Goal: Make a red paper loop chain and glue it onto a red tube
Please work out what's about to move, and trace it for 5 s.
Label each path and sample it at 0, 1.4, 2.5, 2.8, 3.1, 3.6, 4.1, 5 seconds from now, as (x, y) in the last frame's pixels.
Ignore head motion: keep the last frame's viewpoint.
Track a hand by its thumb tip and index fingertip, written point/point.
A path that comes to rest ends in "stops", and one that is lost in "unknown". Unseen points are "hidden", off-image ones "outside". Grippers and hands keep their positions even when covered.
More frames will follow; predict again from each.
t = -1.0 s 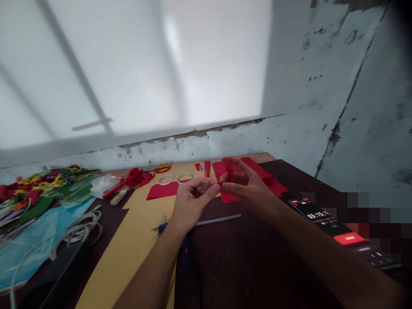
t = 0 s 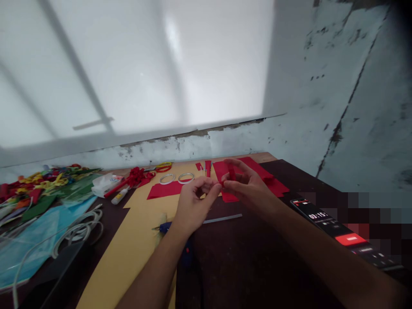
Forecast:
red paper strip: (225, 179) (225, 179) (222, 184) (220, 184) (218, 183) (218, 182) (220, 184) (223, 179)
left hand: (222, 185)/(221, 187) (220, 183)/(220, 189) (215, 182)/(217, 188) (216, 185)/(215, 179) (215, 185)/(216, 181) (218, 185)/(218, 182) (218, 185)/(217, 177) (223, 191)/(221, 188)
right hand: (225, 182)/(225, 163) (220, 190)/(222, 167) (224, 178)/(233, 170) (217, 189)/(224, 183) (217, 189)/(220, 186) (221, 183)/(220, 185) (221, 184)/(221, 186) (222, 185)/(222, 167)

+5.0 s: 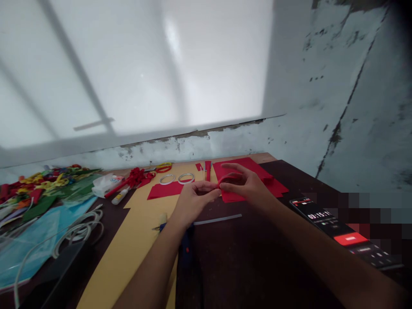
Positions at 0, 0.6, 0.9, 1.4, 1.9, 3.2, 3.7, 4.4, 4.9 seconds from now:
red paper strip: (223, 179) (222, 179) (222, 180) (221, 179) (220, 181) (211, 179) (187, 168) (188, 167) (170, 163)
blue hot glue gun: (186, 241) (186, 241) (186, 241) (186, 241) (186, 241) (186, 241) (174, 235) (191, 202) (211, 185)
left hand: (223, 191)/(220, 188) (223, 193)/(222, 190) (221, 191)/(221, 189) (221, 189)/(221, 189) (222, 190)/(221, 191) (213, 188)/(211, 187) (190, 175)/(189, 175) (190, 175)/(190, 176) (174, 170)/(173, 170)
right hand: (222, 185)/(222, 167) (222, 185)/(221, 167) (222, 184)/(221, 166) (222, 184)/(221, 167) (222, 186)/(221, 168) (218, 188)/(217, 182) (177, 251)/(188, 235) (200, 212)/(201, 202) (220, 194)/(226, 191)

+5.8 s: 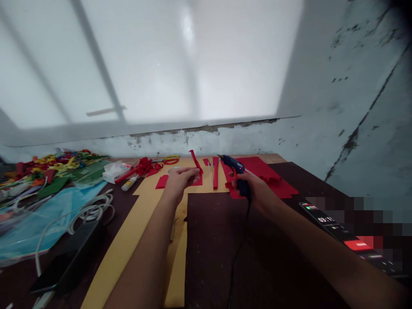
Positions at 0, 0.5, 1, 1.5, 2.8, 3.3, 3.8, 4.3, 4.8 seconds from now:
red paper strip: (196, 162) (198, 163) (201, 165) (202, 165) (211, 166) (219, 171) (221, 173) stops
blue hot glue gun: (236, 168) (237, 171) (233, 174) (232, 177) (247, 169) stops
left hand: (200, 171)/(200, 171) (202, 172)/(201, 171) (205, 173)/(203, 173) (206, 173)/(204, 173) (215, 177)/(212, 177) (225, 179)/(220, 180) (229, 181)/(222, 181) (230, 182)/(226, 189) (230, 181)/(227, 188)
right hand: (237, 176)/(234, 178) (237, 177)/(239, 185) (233, 182)/(235, 185) (232, 183)/(234, 187) (231, 179)/(233, 181) (225, 186)/(229, 182) (226, 184)/(230, 184) (227, 182)/(231, 182) (228, 181)/(233, 183)

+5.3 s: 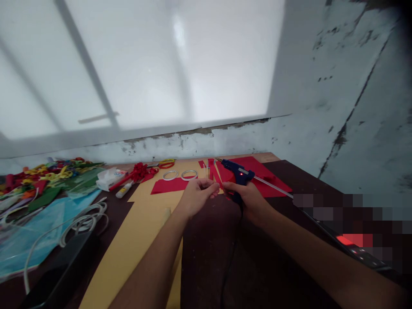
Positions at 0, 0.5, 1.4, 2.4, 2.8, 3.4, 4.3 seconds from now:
red paper strip: (218, 179) (219, 179) (213, 188) (217, 183) (215, 188) (217, 188) (214, 190)
left hand: (222, 184)/(219, 195) (225, 187)/(223, 195) (211, 177)/(210, 174) (222, 186)/(221, 183) (221, 186)/(219, 182) (221, 186)/(220, 182) (218, 183)/(218, 180)

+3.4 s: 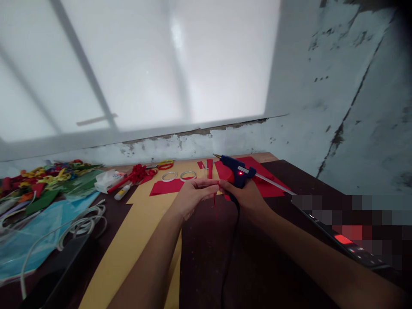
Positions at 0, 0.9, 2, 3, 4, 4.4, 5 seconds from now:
red paper strip: (215, 189) (212, 190) (199, 175) stops
blue hot glue gun: (238, 171) (237, 171) (226, 180) (227, 180) (226, 180) (226, 180) (237, 175)
left hand: (219, 187)/(218, 183) (216, 183)/(216, 181) (201, 177)/(198, 177) (202, 177)/(200, 178) (202, 176)/(200, 177) (201, 176)/(200, 177) (205, 176)/(203, 176)
right hand: (220, 181)/(227, 185) (219, 184)/(223, 182) (219, 189)/(225, 199) (220, 189)/(227, 198) (221, 189)/(230, 198) (220, 191)/(227, 199) (226, 180)/(227, 189)

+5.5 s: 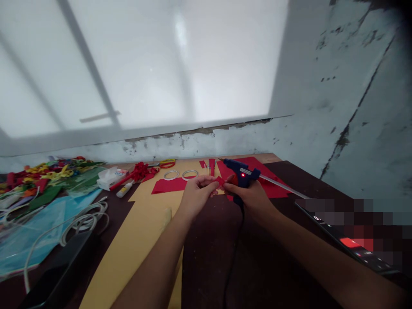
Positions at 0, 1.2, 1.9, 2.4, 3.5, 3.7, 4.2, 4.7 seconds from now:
left hand: (220, 183)/(218, 182) (221, 185)/(221, 185) (223, 184)/(223, 192) (214, 184)/(213, 183) (224, 182)/(218, 176) (224, 183)/(221, 180) (219, 184)/(220, 182) (220, 183)/(219, 178)
right hand: (224, 183)/(227, 182) (224, 182)/(226, 181) (225, 184)/(227, 185) (230, 177)/(232, 176) (226, 180)/(230, 179) (225, 181)/(229, 179) (230, 175)/(231, 176) (229, 176)/(230, 176)

